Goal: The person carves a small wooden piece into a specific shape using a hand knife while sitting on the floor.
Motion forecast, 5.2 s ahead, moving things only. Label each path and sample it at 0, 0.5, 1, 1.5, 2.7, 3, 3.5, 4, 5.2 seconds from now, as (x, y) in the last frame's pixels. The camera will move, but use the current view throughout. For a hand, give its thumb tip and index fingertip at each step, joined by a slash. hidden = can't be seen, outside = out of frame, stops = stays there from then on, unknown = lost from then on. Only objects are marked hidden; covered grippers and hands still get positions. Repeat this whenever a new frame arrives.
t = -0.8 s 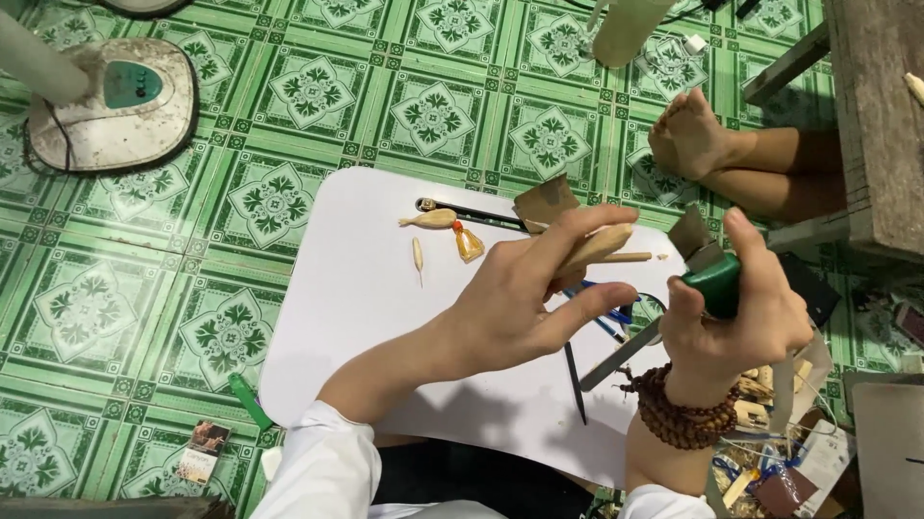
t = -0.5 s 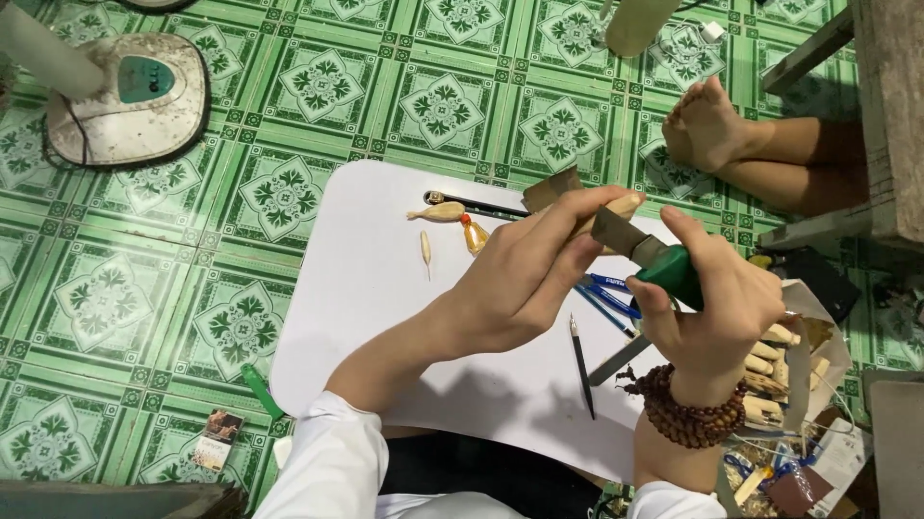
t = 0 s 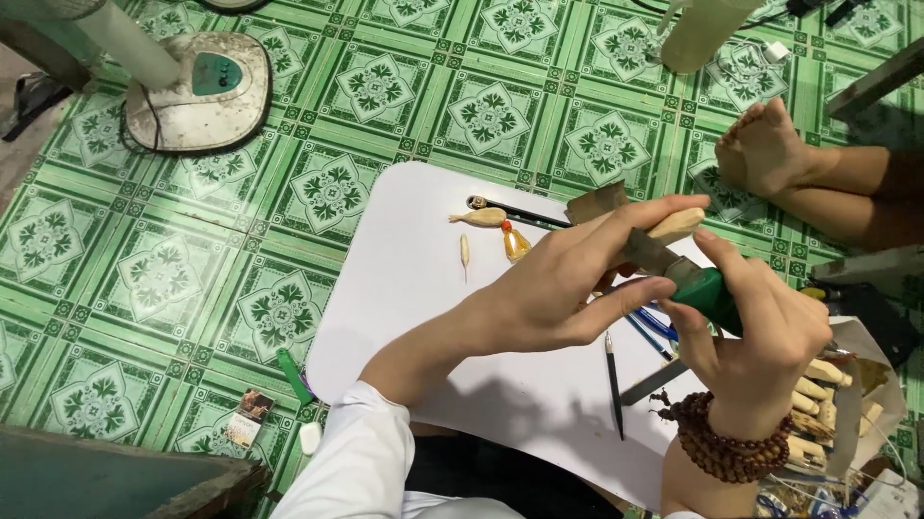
small tapered wooden piece: (664, 232) (657, 226) (633, 221) (662, 220) (702, 274) (683, 258) (680, 223) (672, 227) (635, 248)
green-handled utility knife: (697, 287) (689, 278) (742, 286) (697, 277) (813, 335) (799, 308) (704, 288) (685, 278) (722, 285)
left hand: (668, 290)/(692, 202) (661, 269)/(677, 203) (660, 262)/(669, 188) (660, 260)/(675, 198) (679, 285)/(726, 247) (669, 279)/(706, 232) (665, 282)/(695, 207) (659, 260)/(675, 210) (673, 271)/(667, 220)
right hand: (673, 300)/(704, 235) (667, 297)/(721, 224) (707, 291)/(771, 230) (667, 290)/(731, 221) (725, 289)/(740, 283) (718, 273)/(728, 253) (678, 297)/(704, 244) (664, 293)/(709, 234) (695, 294)/(757, 233)

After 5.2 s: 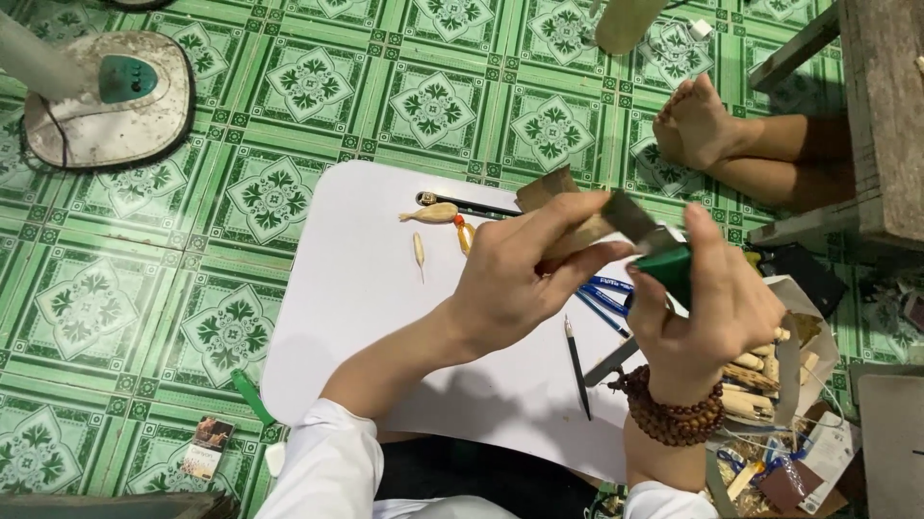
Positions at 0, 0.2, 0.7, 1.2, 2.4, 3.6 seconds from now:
small tapered wooden piece: (580, 235) (600, 207) (630, 218) (594, 224) (611, 200) (594, 226)
green-handled utility knife: (666, 264) (681, 264) (648, 271) (675, 266) (638, 263) (676, 261)
left hand: (618, 254)/(608, 204) (621, 264)/(628, 172) (620, 274)/(636, 192) (619, 261)/(617, 191) (597, 241)/(618, 181) (625, 275)/(623, 177)
right hand: (641, 275)/(694, 210) (655, 277)/(698, 213) (630, 288)/(661, 218) (648, 277)/(701, 211) (615, 275)/(662, 213) (649, 273)/(700, 204)

